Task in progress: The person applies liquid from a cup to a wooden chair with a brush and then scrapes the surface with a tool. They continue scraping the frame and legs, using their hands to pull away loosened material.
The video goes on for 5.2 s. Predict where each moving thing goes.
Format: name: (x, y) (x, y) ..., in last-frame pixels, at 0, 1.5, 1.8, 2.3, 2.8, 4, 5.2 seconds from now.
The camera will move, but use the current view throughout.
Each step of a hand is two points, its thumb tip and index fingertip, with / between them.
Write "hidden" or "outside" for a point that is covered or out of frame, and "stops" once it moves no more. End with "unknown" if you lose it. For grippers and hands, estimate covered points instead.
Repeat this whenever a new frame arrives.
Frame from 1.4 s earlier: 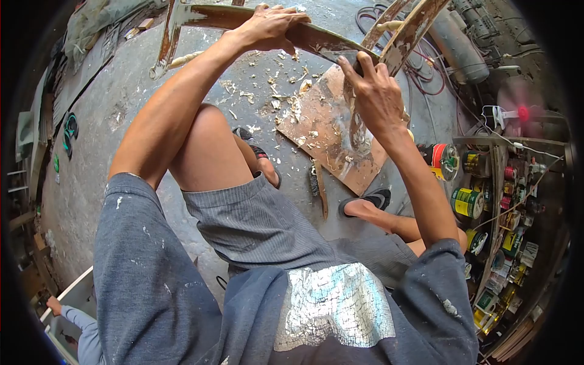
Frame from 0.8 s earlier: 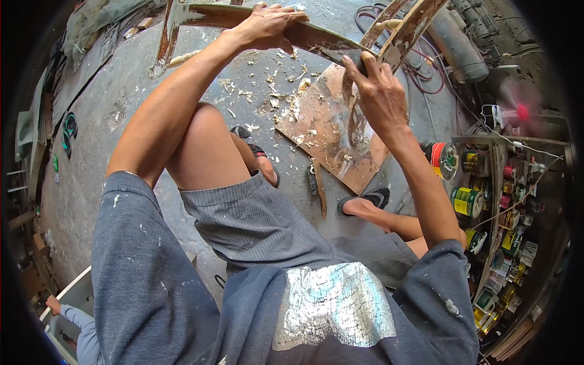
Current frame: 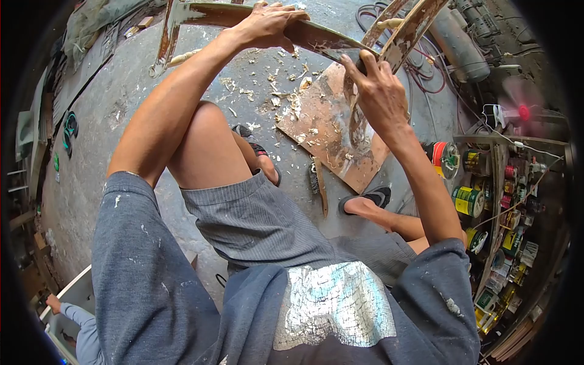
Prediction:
wooden chair frame: (292, 28) (293, 30) (294, 29) (279, 22) (288, 26) (273, 58) (320, 32)
black-handled metal scraper: (352, 57) (357, 60) (359, 63) (355, 44) (411, 80) (450, 128) (413, 80)
left hand: (290, 51)/(302, 15) (289, 54)/(301, 15) (289, 50)/(306, 17) (290, 50)/(302, 11) (297, 27)/(296, 18) (219, 77)/(261, 54) (290, 43)/(322, 33)
right hand: (366, 78)/(346, 58) (370, 81)/(350, 61) (369, 82)/(350, 62) (366, 65)/(348, 42) (408, 90)/(412, 68) (445, 133)/(452, 121) (408, 84)/(414, 77)

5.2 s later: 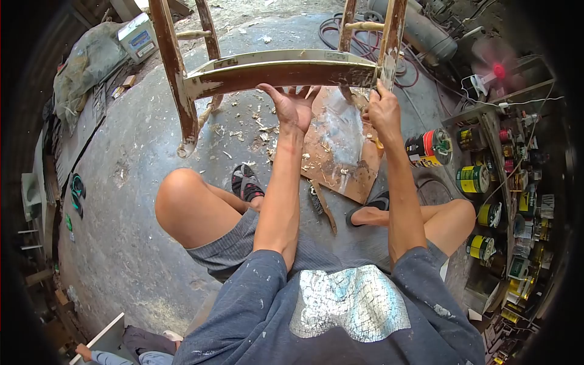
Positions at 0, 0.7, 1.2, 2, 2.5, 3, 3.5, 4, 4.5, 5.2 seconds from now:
black-handled metal scraper: (377, 84) (348, 74) (335, 75) (357, 76) (354, 78) (376, 86) (356, 90) (358, 92) (361, 91) (370, 94)
right hand: (372, 90)/(378, 81) (342, 83)/(346, 73) (329, 88)/(333, 77) (354, 89)/(356, 77) (350, 89)/(354, 80) (375, 98)/(380, 86) (349, 106)/(357, 89) (349, 111)/(365, 93) (358, 108)/(374, 94) (351, 113)/(371, 97)

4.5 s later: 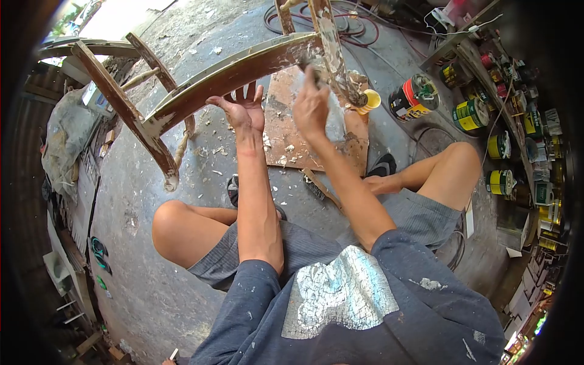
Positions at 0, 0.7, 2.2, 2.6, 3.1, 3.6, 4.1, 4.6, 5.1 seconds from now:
black-handled metal scraper: (306, 67) (317, 65) (312, 64) (313, 64) (325, 67) (325, 69) (318, 69) (299, 87) (309, 61)
right hand: (308, 85)/(321, 63) (305, 92)/(319, 68) (305, 84)/(318, 62) (303, 84)/(317, 61) (325, 74)/(325, 62) (322, 75)/(324, 62) (316, 81)/(316, 66) (304, 104)/(301, 88) (305, 79)/(311, 57)

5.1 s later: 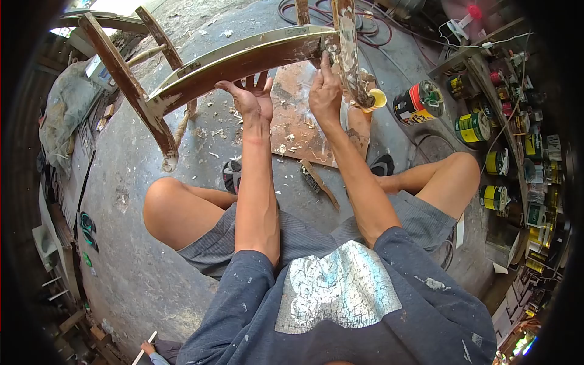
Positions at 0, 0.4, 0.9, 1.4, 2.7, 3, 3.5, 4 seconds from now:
wooden chair frame: (239, 55) (238, 53) (238, 58) (232, 63) (215, 69) stops
black-handled metal scraper: (324, 53) (297, 63) (319, 62) (283, 64) (181, 80) (161, 79) (238, 57) (247, 47)
left hand: (212, 87)/(235, 63) (212, 84)/(235, 62) (213, 84)/(235, 61) (213, 84)/(238, 61) (214, 91)/(233, 64) (211, 100)/(232, 69) (204, 106)/(229, 66) (202, 107)/(229, 64)
right hand: (317, 70)/(326, 50) (300, 82)/(307, 59) (315, 82)/(324, 62) (288, 80)/(291, 59) (183, 65)/(182, 67) (181, 68)/(181, 71) (244, 45)/(239, 54) (256, 42)/(249, 43)

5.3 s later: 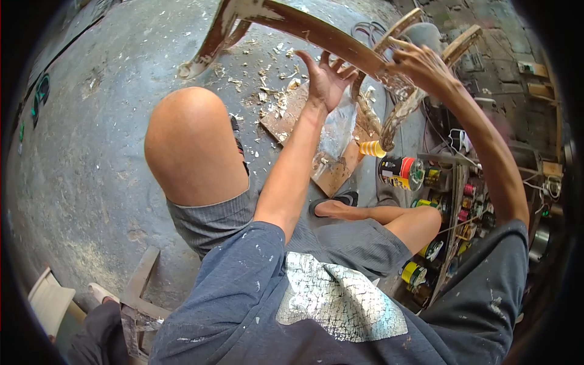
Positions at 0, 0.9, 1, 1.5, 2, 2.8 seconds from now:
wooden chair frame: (328, 36) (316, 25) (316, 26) (316, 26) (323, 29) (338, 35)
black-handled metal scraper: (387, 62) (317, 40) (325, 46) (322, 34) (349, 51) (342, 50)
left hand: (293, 53)/(336, 45) (277, 54)/(329, 41) (275, 51)/(327, 41) stops
right hand: (402, 68)/(386, 66) (337, 41)/(326, 34) (348, 48)/(339, 40) (345, 40)/(324, 28) (365, 58)/(353, 53) (365, 57)/(355, 47)

